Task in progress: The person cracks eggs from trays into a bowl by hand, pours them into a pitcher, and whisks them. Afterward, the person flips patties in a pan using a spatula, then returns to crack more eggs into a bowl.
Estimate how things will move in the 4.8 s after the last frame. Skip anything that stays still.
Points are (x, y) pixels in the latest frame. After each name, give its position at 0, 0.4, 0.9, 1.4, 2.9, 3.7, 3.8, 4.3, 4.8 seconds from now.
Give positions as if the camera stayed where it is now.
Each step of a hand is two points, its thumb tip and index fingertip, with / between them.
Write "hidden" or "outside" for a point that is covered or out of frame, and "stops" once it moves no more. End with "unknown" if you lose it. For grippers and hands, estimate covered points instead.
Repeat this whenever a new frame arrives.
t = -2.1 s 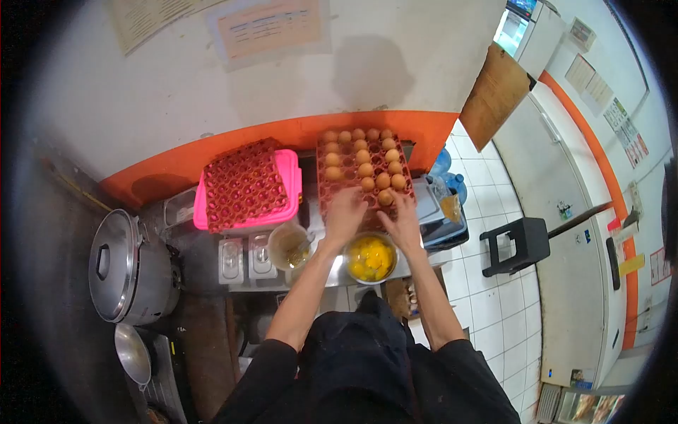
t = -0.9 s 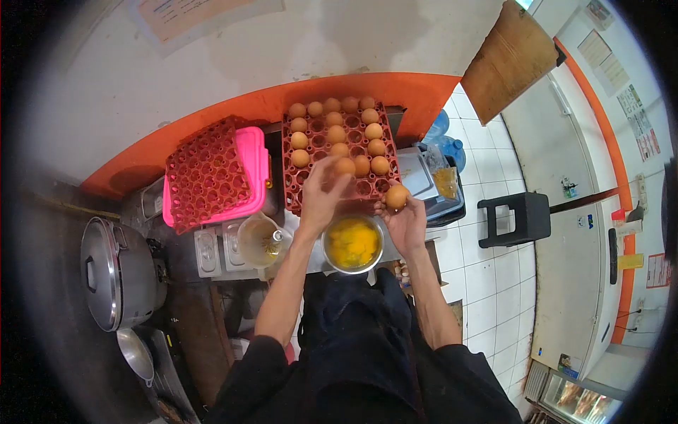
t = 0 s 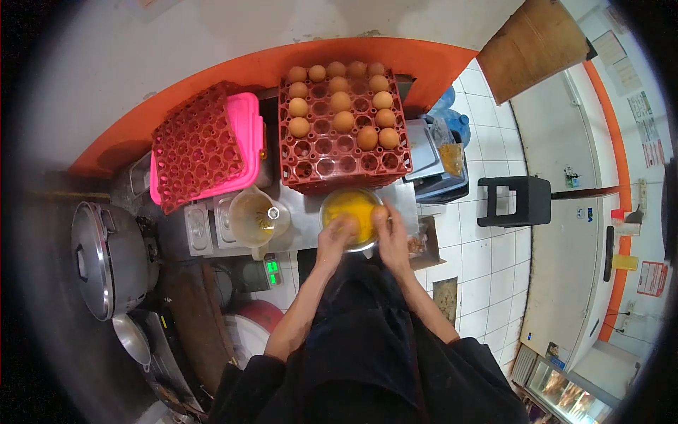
brown egg: (379, 214) (378, 216) (370, 221) hidden (449, 254) (414, 212) (406, 211) (379, 213) (373, 213)
brown egg: (367, 138) (367, 138) (367, 138) (367, 138) (367, 138) (370, 177) (367, 205) (348, 221) (348, 220)
left hand: (350, 224)/(348, 213) (348, 219)/(348, 212) (356, 228)/(351, 214) (354, 227)/(349, 211) (386, 197)/(383, 182) (375, 186)/(373, 160) (369, 213)/(368, 190) (351, 221)/(350, 210) (349, 217)/(349, 206)
right hand: (378, 216)/(381, 203) (370, 213)/(368, 204) (360, 228)/(361, 212) (355, 227)/(358, 210) (438, 246)/(442, 241) (414, 212)/(415, 200) (405, 213)/(409, 197) (376, 216)/(382, 199) (368, 215)/(375, 196)

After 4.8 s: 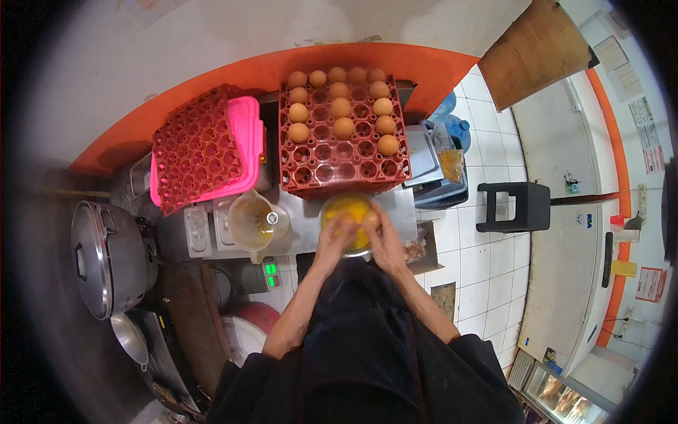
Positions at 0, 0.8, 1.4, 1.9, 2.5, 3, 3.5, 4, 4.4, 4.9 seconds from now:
brown egg: (371, 219) (372, 223) hidden hidden (414, 247) (453, 264) (421, 246) (411, 244) (405, 238) (397, 230)
brown egg: (346, 226) (353, 221) (354, 223) (355, 224) (398, 241) hidden hidden hidden hidden hidden
brown egg: (388, 145) (388, 145) (388, 145) (388, 145) (388, 145) (388, 145) (388, 145) (390, 146) (383, 160) (366, 232)
left hand: (348, 223)/(348, 212) (354, 222)/(352, 208) (354, 231)/(350, 214) (346, 232)/(346, 213) (396, 248)/(395, 230) (413, 228)/(414, 210) (398, 154)/(384, 135) (395, 159)/(389, 136) (396, 170)/(386, 143) (365, 235)/(366, 220)
right hand: (366, 222)/(374, 203) (361, 230)/(360, 213) (356, 233)/(360, 216) (360, 232)/(361, 214) (403, 249)/(406, 235) (444, 262)/(449, 251) (410, 245)/(416, 233) (400, 243)/(406, 229) (397, 239)/(399, 226) (402, 225)/(398, 217)

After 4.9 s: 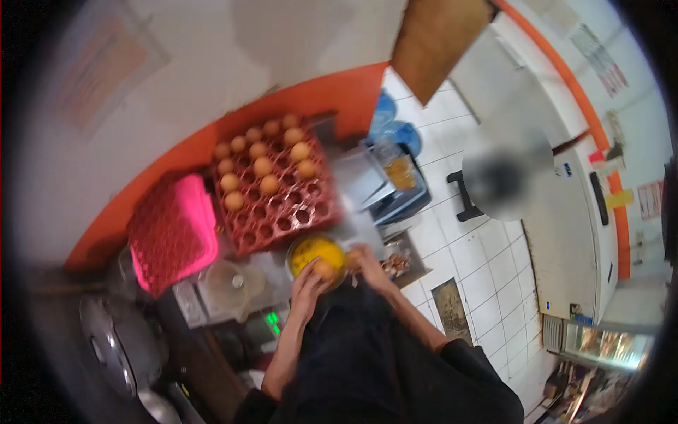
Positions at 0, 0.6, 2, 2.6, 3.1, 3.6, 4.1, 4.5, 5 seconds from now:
brown egg: (353, 260) (328, 258) (329, 261) hidden hidden hidden hidden hidden (372, 271)
brown egg: (323, 270) (317, 265) (314, 261) (316, 264) (315, 263) (314, 260) (367, 269) hidden hidden
left hand: (318, 276)/(318, 260) (316, 266)/(315, 256) (313, 266)/(310, 254) (316, 271)/(308, 257) (315, 271)/(307, 256) (305, 274)/(302, 258) (363, 280)/(362, 259) (331, 245)/(325, 230) (241, 205)/(224, 202)
right hand: (355, 254)/(352, 246) (324, 259)/(328, 237) (317, 269)/(315, 253) (319, 271)/(319, 254) (318, 270)/(318, 254) (323, 266)/(310, 255) (377, 276)/(371, 257) (416, 272)/(418, 256) (362, 277)/(362, 261)

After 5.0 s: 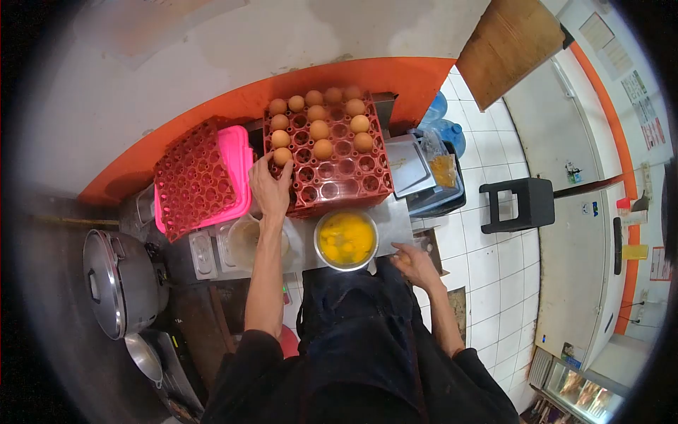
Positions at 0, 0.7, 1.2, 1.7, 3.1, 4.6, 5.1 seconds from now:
brown egg: (404, 258) (377, 231) (367, 232) (362, 240) hidden hidden (409, 249)
brown egg: (282, 156) (341, 240) (342, 239) (346, 237) (347, 237) hidden hidden
left hand: (290, 163)/(271, 156) (337, 244)/(340, 231) (342, 245)/(343, 233) (337, 240)/(339, 230) (340, 250)/(339, 231) (327, 154)/(315, 146) (326, 155)/(314, 144)
right hand: (393, 262)/(396, 246) (373, 233)/(379, 218) (364, 233)/(370, 216) (354, 244)/(351, 229) (354, 245)/(352, 226) (419, 262)/(421, 250) (397, 247)/(397, 238)

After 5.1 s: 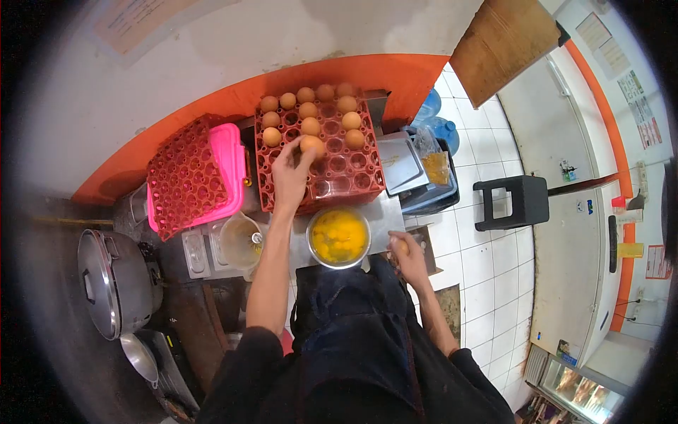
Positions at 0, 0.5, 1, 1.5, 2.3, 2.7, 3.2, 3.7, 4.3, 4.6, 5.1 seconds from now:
brown egg: (402, 247) (370, 221) (354, 226) (358, 232) hidden hidden hidden (445, 267) (407, 259) (395, 249) (378, 217)
brown egg: (311, 147) (338, 235) (333, 235) (331, 234) (337, 235) (339, 235) (347, 237) (411, 261) hidden hidden hidden
brown egg: (310, 126) (310, 126) (310, 126) (310, 126) (310, 126) (310, 126) (310, 126) (310, 126) (310, 127) (305, 127) (335, 238)
left hand: (317, 153)/(305, 141) (335, 235)/(339, 225) (329, 233)/(333, 226) (323, 230)/(328, 224) (336, 244)/(330, 229) (334, 243)/(329, 228) (337, 246)/(334, 230) (406, 267)/(410, 250) (320, 132)/(300, 122) (309, 133)/(299, 119) (334, 244)/(333, 229)
right hand: (389, 245)/(390, 236) (364, 225)/(369, 206) (347, 233)/(353, 210) (351, 231)/(351, 216) (338, 245)/(341, 228) (342, 244)/(345, 227) (354, 243)/(354, 226) (434, 268)/(438, 254) (395, 261)/(400, 246) (385, 246)/(388, 236) (378, 218)/(384, 199)

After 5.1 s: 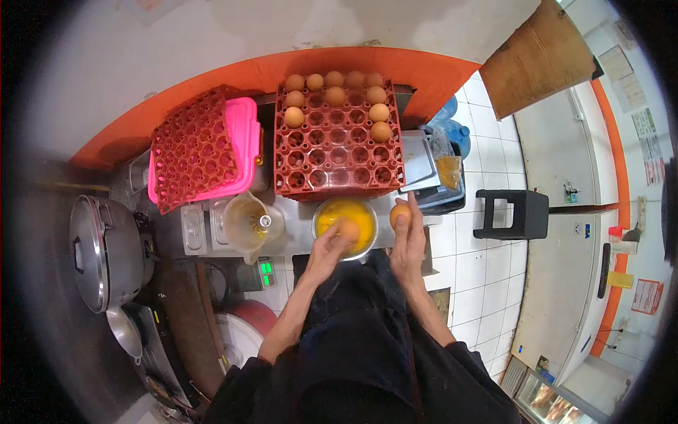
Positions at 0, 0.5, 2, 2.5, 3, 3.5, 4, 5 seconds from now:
brown egg: (400, 215) (371, 225) hidden hidden hidden (407, 245) (364, 230) (365, 231)
brown egg: (347, 230) (343, 227) (349, 225) (412, 256) hidden hidden hidden hidden
brown egg: (380, 131) (380, 131) (380, 131) (380, 131) (380, 131) (376, 188) (346, 227) (348, 226)
left hand: (348, 236)/(346, 220) (340, 230)/(341, 218) (338, 238)/(337, 220) (406, 266)/(413, 247) (396, 143)/(376, 124) (376, 199)/(375, 171) (349, 234)/(348, 219) (350, 235)/(347, 218)
right hand: (401, 216)/(407, 197) (369, 223)/(368, 208) (360, 235)/(358, 219) (437, 269)/(442, 253) (406, 260)/(409, 248) (413, 234)/(407, 227) (368, 230)/(375, 207) (354, 237)/(352, 216)

